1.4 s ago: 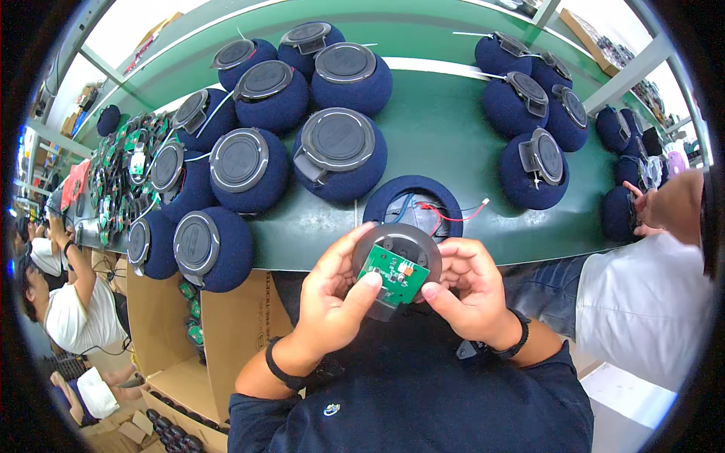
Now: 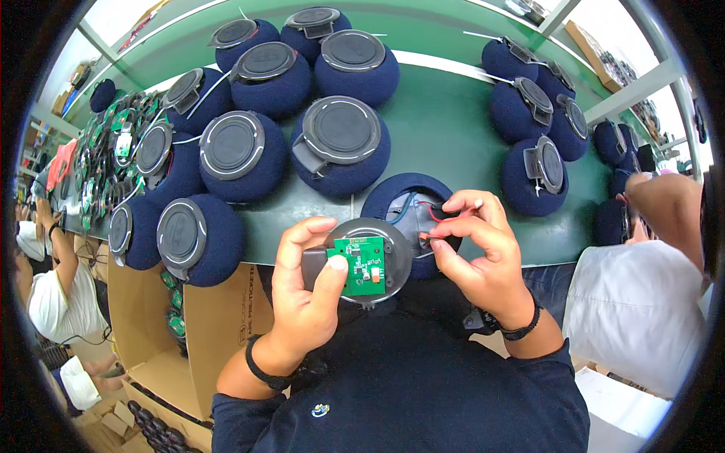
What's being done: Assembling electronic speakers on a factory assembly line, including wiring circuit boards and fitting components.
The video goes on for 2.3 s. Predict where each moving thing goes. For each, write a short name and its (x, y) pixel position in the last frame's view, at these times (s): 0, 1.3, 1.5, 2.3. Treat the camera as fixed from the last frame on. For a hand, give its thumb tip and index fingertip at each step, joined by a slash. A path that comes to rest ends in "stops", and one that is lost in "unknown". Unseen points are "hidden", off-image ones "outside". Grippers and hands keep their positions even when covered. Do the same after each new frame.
round black speaker cover with green circuit board: (362, 263) (372, 236) (362, 240) (341, 234)
left hand: (343, 262)/(330, 224) (346, 243)/(333, 199) (336, 240)/(321, 204) (321, 225)/(310, 192)
right hand: (433, 247)/(438, 234) (443, 242)/(432, 236) (440, 251)/(430, 241) (421, 250)/(416, 238)

